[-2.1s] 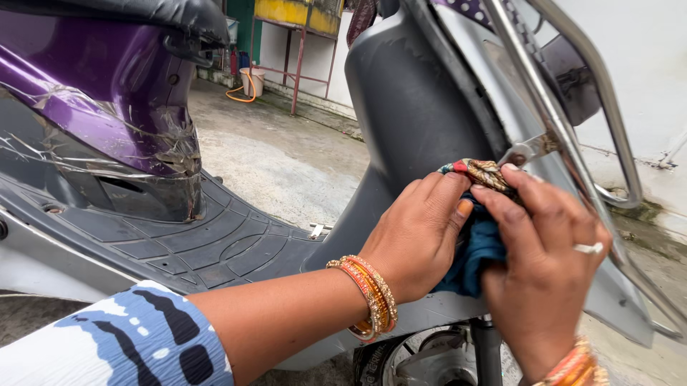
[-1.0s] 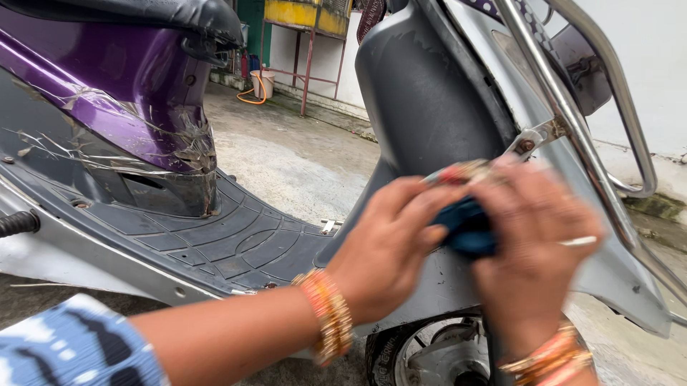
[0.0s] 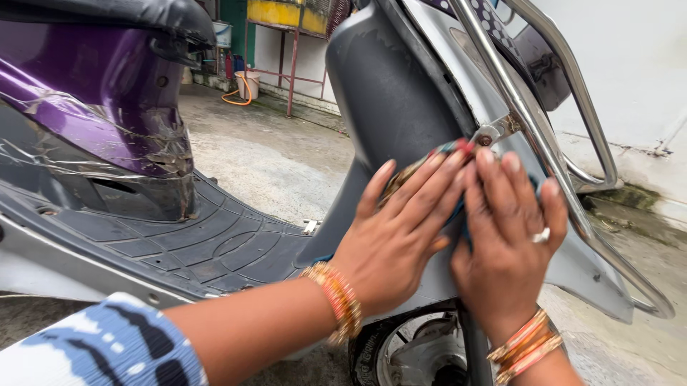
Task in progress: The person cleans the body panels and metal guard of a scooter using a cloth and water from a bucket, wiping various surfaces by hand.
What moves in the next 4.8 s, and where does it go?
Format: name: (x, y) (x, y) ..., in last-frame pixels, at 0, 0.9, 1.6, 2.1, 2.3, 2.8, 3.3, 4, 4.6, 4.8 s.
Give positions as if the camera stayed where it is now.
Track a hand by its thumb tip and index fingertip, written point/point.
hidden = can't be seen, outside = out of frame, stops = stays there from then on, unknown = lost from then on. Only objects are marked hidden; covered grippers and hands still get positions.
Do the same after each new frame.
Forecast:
teal and floral patterned cloth: (451, 177) (497, 251) (496, 216) (530, 245) (525, 218) (505, 189) (558, 235) (479, 206) (372, 279) (422, 232)
left hand: (437, 238)/(455, 174) (566, 348)/(573, 254) (513, 353)/(502, 233) (562, 361)/(597, 262) (537, 353)/(551, 235) (501, 335)/(496, 213) (551, 345)/(578, 232) (440, 334)/(446, 226) (353, 384)/(348, 293) (384, 326)/(362, 223)
right hand: (476, 217)/(471, 168) (564, 289)/(592, 261) (514, 266)/(538, 219) (592, 286)/(610, 265) (551, 267)/(585, 233) (503, 243)/(522, 197) (563, 271)/(599, 238) (443, 254)/(477, 210) (374, 314)/(359, 278) (397, 244)/(372, 201)

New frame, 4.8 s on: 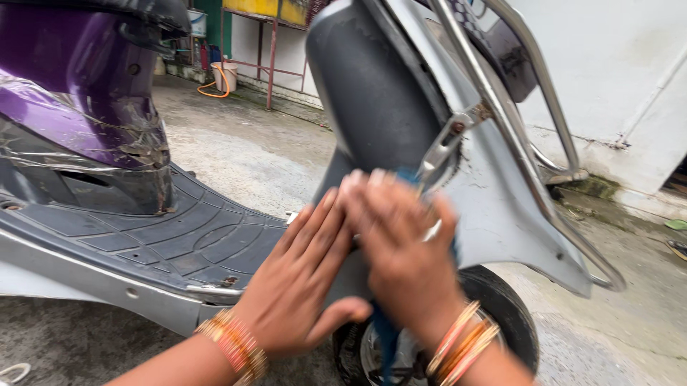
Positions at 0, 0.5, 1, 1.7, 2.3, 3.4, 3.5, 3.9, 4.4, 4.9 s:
teal and floral patterned cloth: (399, 220) (386, 253) (318, 276) (418, 229) (443, 185) (402, 110) (396, 105) (405, 108) (389, 73) (416, 99)
left hand: (363, 310)/(342, 212) (300, 272)/(287, 216) (253, 309)/(234, 248) (370, 249)/(354, 192) (423, 194)/(397, 114) (394, 38)/outside (385, 23)/outside (379, 67)/outside outside (391, 46)/outside
right hand: (375, 231)/(352, 190) (298, 228)/(313, 239) (251, 277)/(249, 247) (363, 206)/(375, 198) (415, 180)/(398, 151) (402, 5)/outside outside (427, 50)/outside outside (417, 59)/outside

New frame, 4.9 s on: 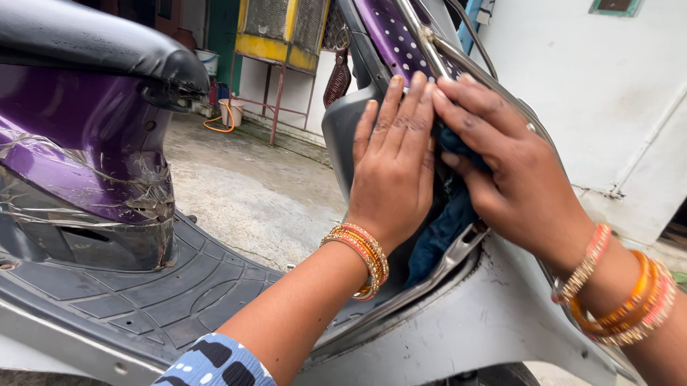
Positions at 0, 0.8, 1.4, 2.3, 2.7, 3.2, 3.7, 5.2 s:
teal and floral patterned cloth: (449, 198) (466, 195) (532, 203) (420, 303) (414, 321) (289, 382) (337, 357) (397, 360)
left hand: (422, 141)/(421, 85) (445, 167)/(446, 103) (488, 210)/(514, 148) (389, 305)/(405, 266) (362, 340)/(372, 301) outside/(253, 358) outside/(294, 361) outside/(356, 353)
right hand: (451, 159)/(431, 97) (466, 178)/(451, 114) (519, 218)/(542, 167) (448, 313)/(417, 274) (371, 332)/(381, 297) outside/(258, 368) outside/(312, 346) outside/(396, 348)

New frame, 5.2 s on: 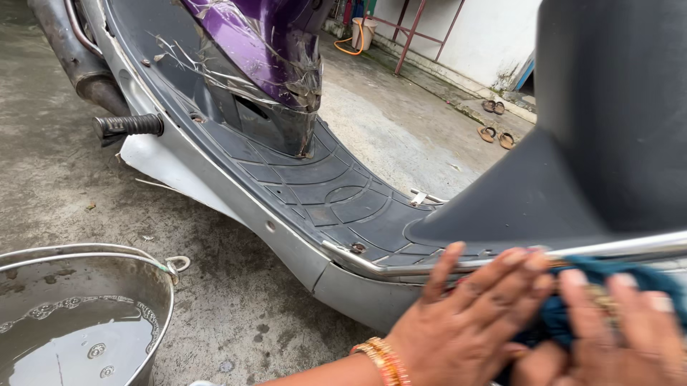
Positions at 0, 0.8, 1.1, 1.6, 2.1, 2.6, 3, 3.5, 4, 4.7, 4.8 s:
teal and floral patterned cloth: (590, 298) (650, 294) (551, 304) (388, 288) (307, 235) (269, 213) (293, 240) (367, 288) (499, 283) (482, 261) (495, 241)
left hand: (523, 341)/(543, 273) (572, 357)/(605, 271) (477, 334)/(507, 278) (370, 342)/(356, 282) (303, 294)/(283, 246) (277, 257)/(252, 220) (300, 305)/(279, 257) (357, 340)/(361, 293) (450, 346)/(489, 311) (427, 335)/(451, 293) (444, 329)/(466, 272)
right hand: (559, 337)/(582, 288) (645, 336)/(649, 274) (491, 322)/(536, 287) (365, 315)/(357, 276) (285, 267)/(272, 230) (260, 233)/(243, 207) (288, 270)/(271, 238) (391, 322)/(378, 293) (484, 315)/(492, 300) (468, 302)/(469, 276) (474, 287)/(481, 259)

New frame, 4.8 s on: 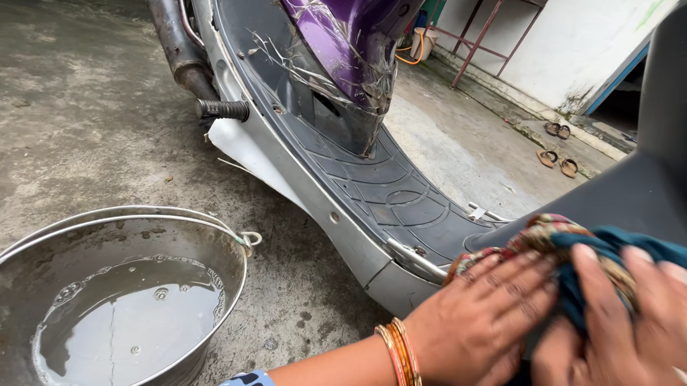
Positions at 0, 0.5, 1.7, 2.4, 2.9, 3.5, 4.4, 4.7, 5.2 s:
teal and floral patterned cloth: (574, 263) (433, 263) (464, 311) (457, 358) (676, 309) (454, 271) (441, 258) (436, 264) (441, 266)
left hand: (506, 343)/(538, 289) (388, 325)/(402, 263) (439, 370)/(451, 321) (484, 375)/(482, 327) (422, 303)/(444, 249) (396, 298)/(426, 255) (396, 301)/(421, 252) (390, 297)/(419, 251) (377, 258)/(411, 242)
right hand: (544, 306)/(559, 278) (406, 290)/(418, 250) (466, 352)/(480, 313) (442, 373)/(455, 339) (647, 329)/(676, 297) (463, 321)/(472, 269) (426, 258)/(459, 256) (432, 274)/(457, 252) (436, 285)/(460, 254)

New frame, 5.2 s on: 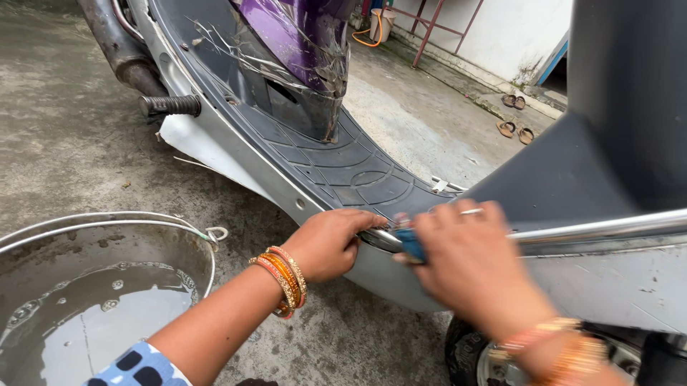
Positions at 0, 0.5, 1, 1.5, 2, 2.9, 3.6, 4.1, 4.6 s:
teal and floral patterned cloth: (410, 240) (409, 242) (671, 203) outside outside outside outside outside outside
left hand: (350, 240)/(381, 221) (358, 236)/(374, 217) (447, 283)/(452, 224) (675, 146)/outside outside outside outside outside outside
right hand: (407, 259)/(427, 226) (441, 261)/(423, 226) (637, 248)/(674, 192) outside outside outside outside outside outside

